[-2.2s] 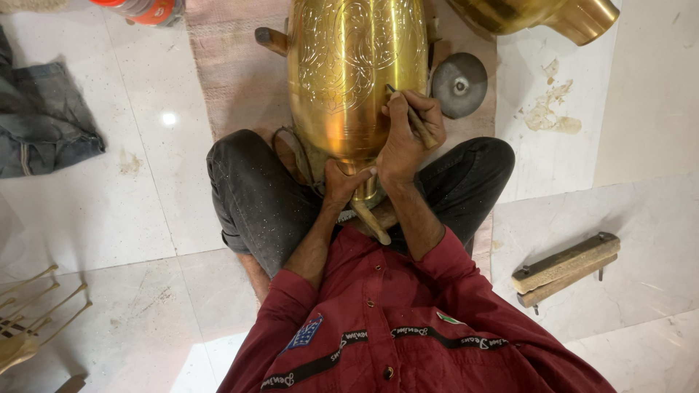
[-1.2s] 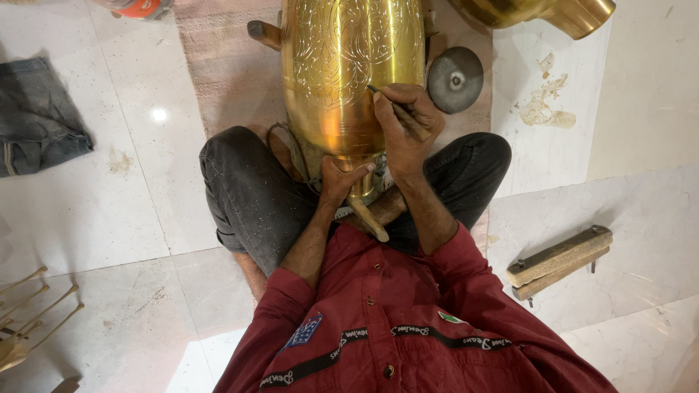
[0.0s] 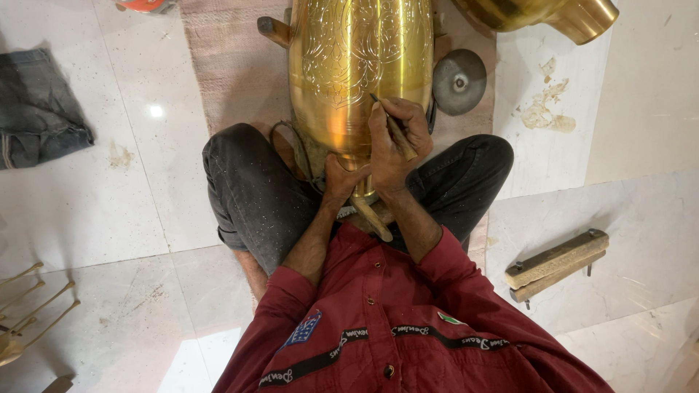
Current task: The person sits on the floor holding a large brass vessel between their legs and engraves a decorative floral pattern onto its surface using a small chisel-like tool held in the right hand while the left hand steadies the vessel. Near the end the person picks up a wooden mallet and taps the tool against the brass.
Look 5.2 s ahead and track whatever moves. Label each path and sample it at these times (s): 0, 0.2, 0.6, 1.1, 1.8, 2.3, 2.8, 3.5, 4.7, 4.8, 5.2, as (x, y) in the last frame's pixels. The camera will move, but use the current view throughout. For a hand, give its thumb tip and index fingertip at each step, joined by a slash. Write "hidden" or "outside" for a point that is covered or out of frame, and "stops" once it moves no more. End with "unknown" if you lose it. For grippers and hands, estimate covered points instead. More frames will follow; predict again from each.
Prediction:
wooden-handled engraving chisel: (393, 127) (393, 126) (386, 128) (404, 132) (374, 143) (367, 145) (461, 119) (438, 119) (429, 79) (428, 71) (415, 52)
left hand: (383, 157)/(373, 137) (384, 159)/(374, 141) (384, 159)/(374, 139) (386, 160)/(377, 144) (380, 158)/(371, 144) (380, 158)/(363, 132) (392, 157)/(345, 137) (370, 161)/(360, 130) (357, 156)/(350, 124) (366, 159)/(356, 133) (370, 160)/(362, 136)
right hand: (379, 108)/(383, 105) (375, 109)/(380, 105) (368, 115)/(371, 107) (378, 117)/(380, 114) (359, 129)/(363, 120) (348, 136)/(352, 125) (447, 99)/(454, 98) (425, 103)/(428, 103) (408, 69)/(415, 61) (398, 62)/(405, 54) (383, 54)/(385, 48)

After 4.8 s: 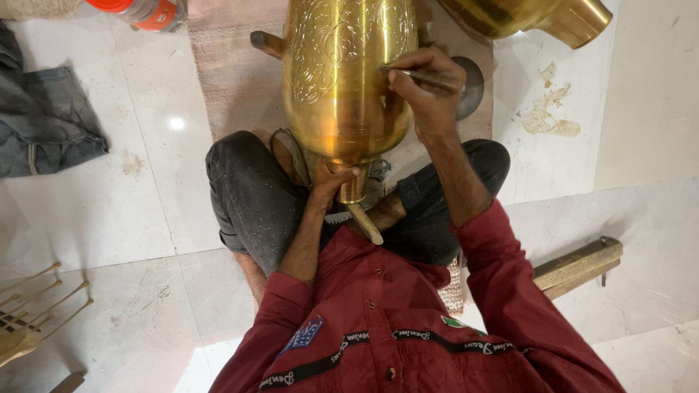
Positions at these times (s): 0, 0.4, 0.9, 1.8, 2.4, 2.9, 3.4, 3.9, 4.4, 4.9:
wooden-handled engraving chisel: (422, 77) (407, 60) (408, 59) (416, 70) (420, 84) (421, 99) (415, 118) (406, 131) (403, 137) (441, 118)
left hand: (366, 165)/(357, 140) (369, 166)/(362, 143) (371, 168)/(363, 144) (370, 167)/(361, 143) (370, 166)/(358, 139) (371, 166)/(364, 143) (372, 165)/(364, 141) (373, 164)/(365, 143) (377, 163)/(370, 149) (383, 160)/(355, 138)
right hand: (392, 70)/(398, 62) (377, 63)/(378, 57) (379, 63)/(381, 59) (389, 65)/(389, 63) (395, 73)/(398, 70) (400, 86)/(402, 85) (399, 102)/(399, 100) (390, 113)/(394, 113) (392, 117)/(395, 118) (430, 95)/(433, 95)

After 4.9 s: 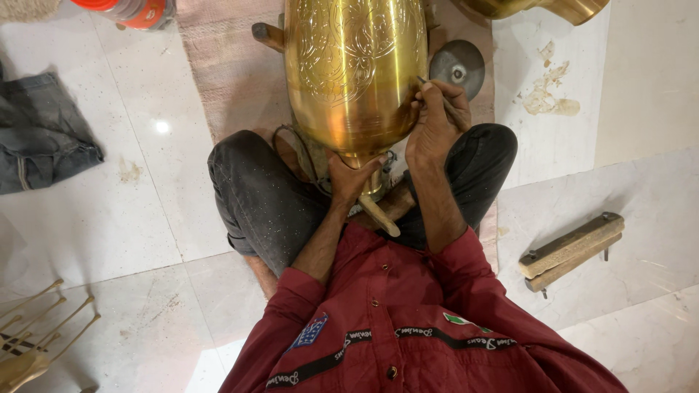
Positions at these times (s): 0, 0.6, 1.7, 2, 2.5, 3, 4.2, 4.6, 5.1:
wooden-handled engraving chisel: (444, 105) (441, 98) (421, 134) (418, 137) (408, 143) (393, 145) (372, 149) (456, 69) (424, 69)
left hand: (387, 152)/(356, 131) (388, 153)/(378, 138) (390, 152)/(377, 136) (390, 150)/(379, 134) (390, 153)/(379, 134) (388, 151)/(374, 132) (387, 148)/(377, 133) (388, 155)/(377, 136) (383, 159)/(372, 134)
right hand: (432, 82)/(436, 81) (427, 77)/(432, 75) (408, 112)/(412, 115) (404, 115)/(408, 122) (393, 123)/(397, 127) (377, 126)/(384, 130) (357, 136)/(358, 133) (431, 52)/(437, 51) (400, 62)/(405, 57)

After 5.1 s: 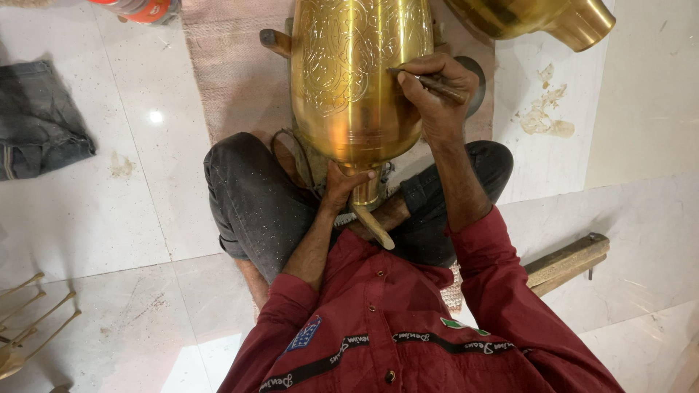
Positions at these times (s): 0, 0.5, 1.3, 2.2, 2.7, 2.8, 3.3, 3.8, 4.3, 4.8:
wooden-handled engraving chisel: (427, 83) (428, 85) (418, 88) (430, 93) (438, 93) (440, 93) (440, 97) (429, 99) (423, 95) (407, 122)
right hand: (403, 74)/(408, 70) (402, 74)/(409, 71) (393, 81)/(397, 75) (402, 89)/(409, 87) (408, 86)/(419, 89) (408, 88)/(421, 90) (411, 95)/(421, 97) (401, 100)/(406, 99) (397, 91)/(401, 87) (392, 106)/(396, 105)

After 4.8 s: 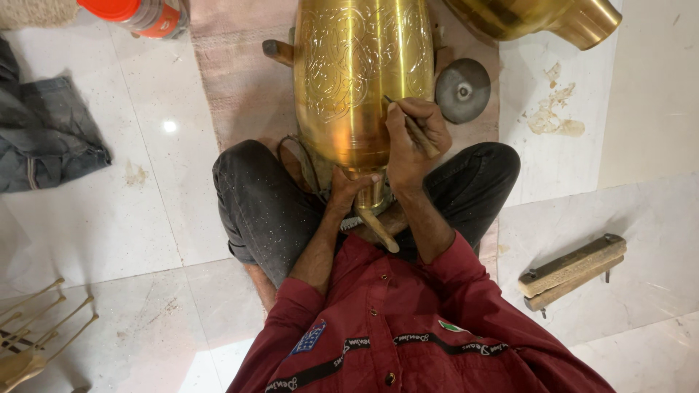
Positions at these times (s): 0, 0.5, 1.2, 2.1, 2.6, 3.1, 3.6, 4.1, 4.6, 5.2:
wooden-handled engraving chisel: (411, 126) (403, 127) (396, 133) (375, 146) (357, 158) (466, 121) (454, 102) (442, 91) (431, 63) (423, 62)
left hand: (384, 172)/(375, 144) (384, 173)/(375, 148) (385, 171)/(374, 143) (387, 171)/(377, 144) (384, 170)/(360, 125) (397, 165)/(346, 147) (372, 169)/(380, 139) (392, 175)/(382, 147) (380, 176)/(369, 142) (380, 176)/(364, 141)
right hand: (396, 110)/(399, 109) (388, 109)/(392, 107) (375, 119)/(379, 113) (358, 137)/(361, 129) (341, 155)/(342, 144) (453, 106)/(460, 102) (439, 92)/(445, 85) (420, 78)/(428, 72) (402, 61)/(407, 53) (394, 62)/(396, 56)

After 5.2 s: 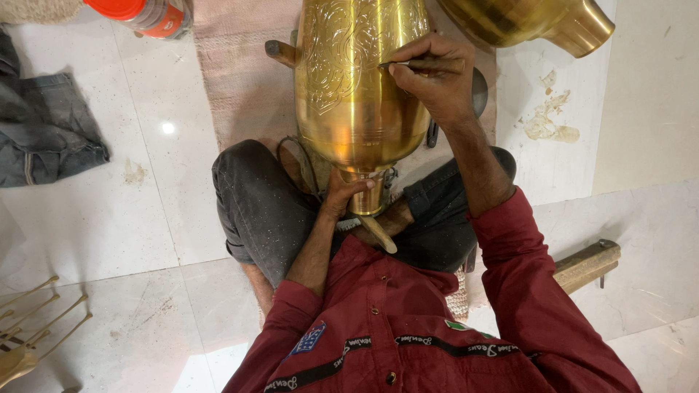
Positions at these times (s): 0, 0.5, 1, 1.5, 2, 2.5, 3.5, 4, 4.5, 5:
wooden-handled engraving chisel: (423, 67) (429, 70) (431, 80) (434, 92) (432, 110) (427, 127) (399, 152) (383, 156) (366, 157) (351, 158)
left hand: (379, 178)/(363, 144) (378, 178)/(364, 141) (380, 179)/(366, 144) (379, 178)/(369, 145) (379, 177)/(364, 142) (382, 177)/(371, 145) (385, 176)/(379, 151) (384, 174)/(375, 142) (384, 170)/(381, 144) (389, 166)/(372, 127)
right hand: (394, 65)/(396, 59) (401, 67)/(405, 61) (409, 72)/(411, 66) (412, 82)/(417, 80) (413, 95)/(415, 94) (409, 108)/(413, 107) (382, 133)/(388, 134) (369, 138)/(372, 139) (349, 140)/(356, 138) (334, 146)/(342, 137)

